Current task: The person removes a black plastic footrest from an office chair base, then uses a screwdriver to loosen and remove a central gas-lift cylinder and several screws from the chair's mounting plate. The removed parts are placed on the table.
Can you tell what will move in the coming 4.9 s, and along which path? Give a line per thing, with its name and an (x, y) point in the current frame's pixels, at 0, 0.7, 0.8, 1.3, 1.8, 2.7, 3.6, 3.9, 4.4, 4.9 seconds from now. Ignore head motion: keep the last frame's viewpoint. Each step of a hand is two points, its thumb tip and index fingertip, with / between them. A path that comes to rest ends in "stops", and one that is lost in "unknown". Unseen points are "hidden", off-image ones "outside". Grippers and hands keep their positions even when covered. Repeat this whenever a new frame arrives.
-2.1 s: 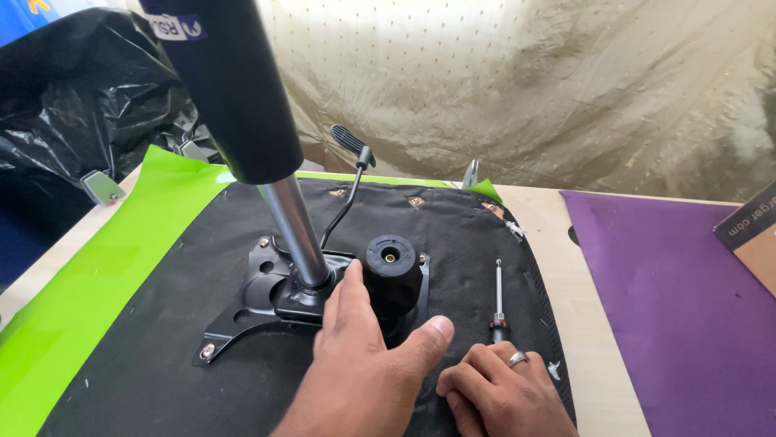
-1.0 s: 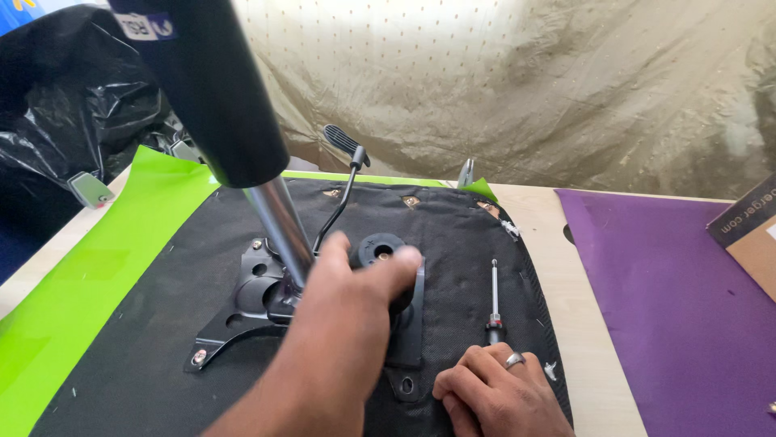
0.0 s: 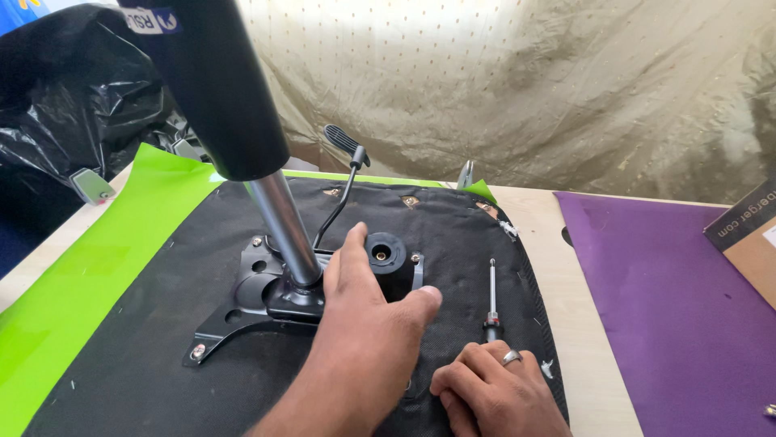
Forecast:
left hand: (429, 293)/(348, 230) (392, 216)/(413, 236) (387, 219)/(407, 238) (398, 305)/(332, 253) (402, 254)/(390, 234) (393, 228)/(394, 237) (418, 257)/(396, 229) (406, 294)/(346, 235) (412, 198)/(380, 194) (405, 277)/(366, 239)

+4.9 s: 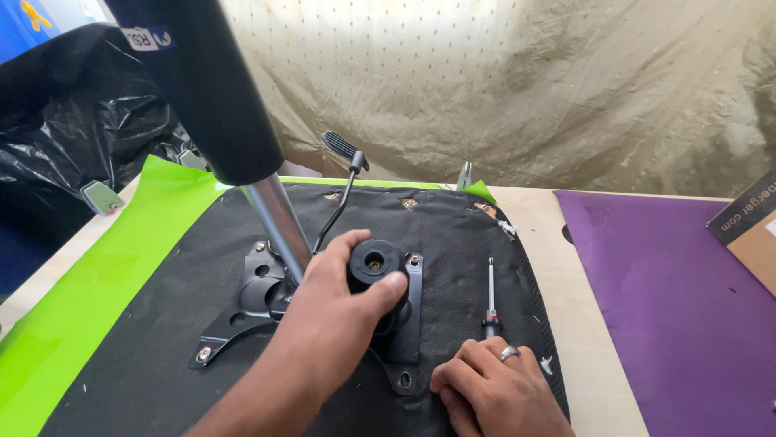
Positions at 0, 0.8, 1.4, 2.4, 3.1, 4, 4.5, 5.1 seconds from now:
left hand: (401, 276)/(364, 239) (411, 266)/(384, 236) (421, 266)/(351, 196) (409, 303)/(361, 224) (410, 295)/(348, 216) (411, 277)/(371, 228) (394, 299)/(367, 239) (397, 306)/(364, 225)

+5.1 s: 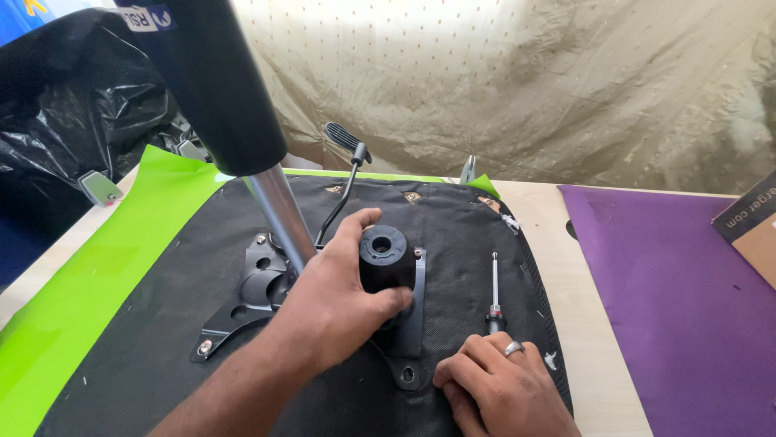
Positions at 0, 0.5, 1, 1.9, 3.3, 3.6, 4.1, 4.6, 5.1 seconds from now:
red and black screwdriver: (495, 313) (495, 313) (495, 313) (496, 249) (455, 232) (449, 224) (432, 197) (436, 194) (430, 201)
left hand: (403, 302)/(368, 219) (406, 291)/(366, 234) (416, 298)/(367, 214) (392, 319)/(360, 226) (378, 285)/(352, 210) (369, 288)/(368, 218) (381, 306)/(335, 291) (382, 305)/(344, 221) (377, 302)/(357, 232)
right hand: (448, 388)/(448, 385) (448, 390)/(446, 384) (447, 384)/(442, 385) (523, 249)/(496, 224) (457, 208)/(442, 209) (441, 188)/(437, 195) (419, 135)/(418, 126) (450, 139)/(430, 134) (428, 133)/(437, 117)

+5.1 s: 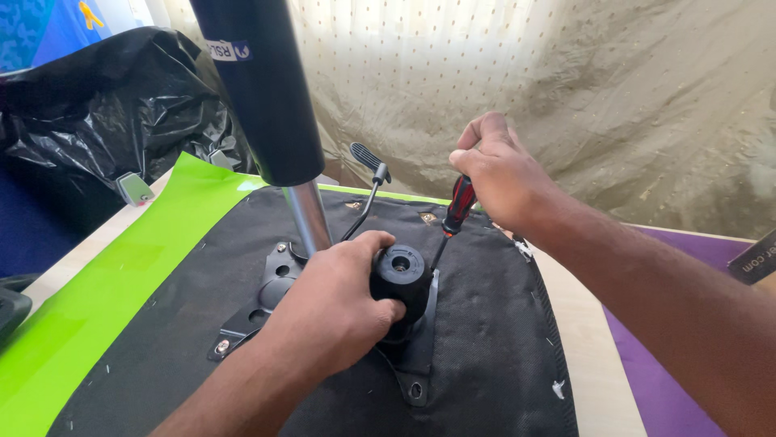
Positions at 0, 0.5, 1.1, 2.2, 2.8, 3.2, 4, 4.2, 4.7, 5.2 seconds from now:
black plastic knob: (401, 280) (405, 276) (404, 277) (407, 274) (412, 292) (415, 291) (413, 286) (417, 286) (406, 269) (412, 277)
left hand: (403, 311)/(387, 243) (415, 316)/(390, 234) (412, 316)/(390, 239) (451, 302)/(383, 217) (389, 327)/(361, 283) (384, 314)/(415, 246) (401, 332)/(393, 223) (401, 328)/(432, 226) (441, 298)/(393, 242) (433, 327)/(404, 216)
right hand: (459, 156)/(468, 142) (486, 162)/(470, 154) (456, 171)/(461, 148) (495, 165)/(479, 169) (471, 170)/(457, 175) (476, 169)/(462, 175) (476, 169)/(462, 175) (474, 170)/(460, 176) (481, 169)/(467, 175) (486, 168)/(473, 174)

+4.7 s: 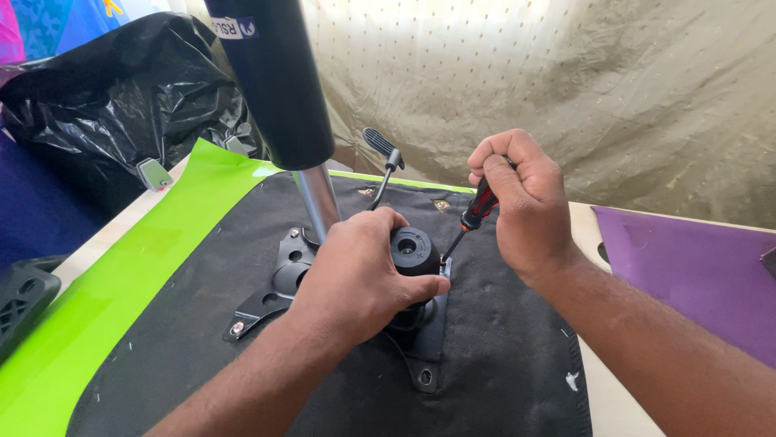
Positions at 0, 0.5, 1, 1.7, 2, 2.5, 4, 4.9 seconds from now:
black plastic knob: (413, 260) (420, 268) (429, 276) (428, 272) (416, 263) (431, 275) (435, 286) (417, 265)
left hand: (448, 290)/(400, 233) (440, 318)/(411, 207) (421, 312)/(442, 219) (433, 317)/(427, 240) (450, 303)/(398, 240) (436, 325)/(394, 277) (408, 322)/(449, 230) (463, 297)/(422, 252)

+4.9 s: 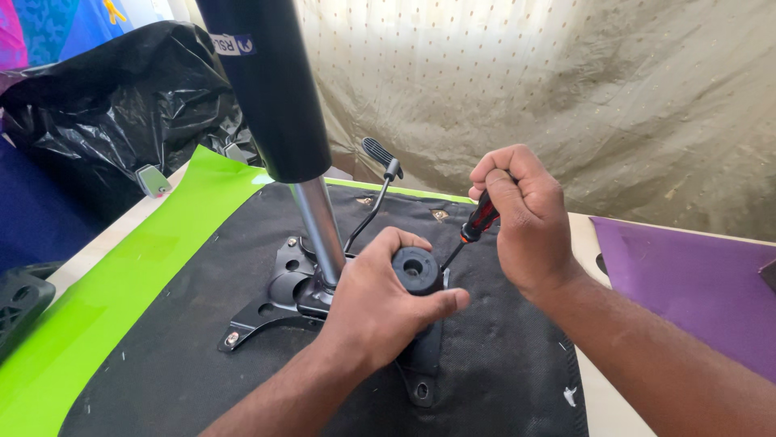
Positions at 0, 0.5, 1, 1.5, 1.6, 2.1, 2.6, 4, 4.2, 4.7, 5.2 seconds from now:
black plastic knob: (416, 273) (423, 293) (419, 281) (369, 271) (357, 301) outside outside outside outside outside outside
red and black screwdriver: (474, 227) (475, 228) (473, 227) (475, 232) (476, 235) (460, 274) (474, 276) outside outside outside outside
left hand: (461, 306)/(420, 260) (428, 340)/(409, 255) (449, 314)/(406, 248) (415, 292)/(345, 239) (402, 323)/(341, 268) outside/(408, 389) outside outside outside outside/(715, 432) (425, 291)/(382, 248)
right hand: (492, 172)/(478, 179) (501, 170)/(484, 175) (493, 171)/(479, 178) (499, 180)/(485, 186) (503, 182)/(489, 187) (481, 286)/(468, 271) (467, 247)/(474, 237) outside outside outside outside

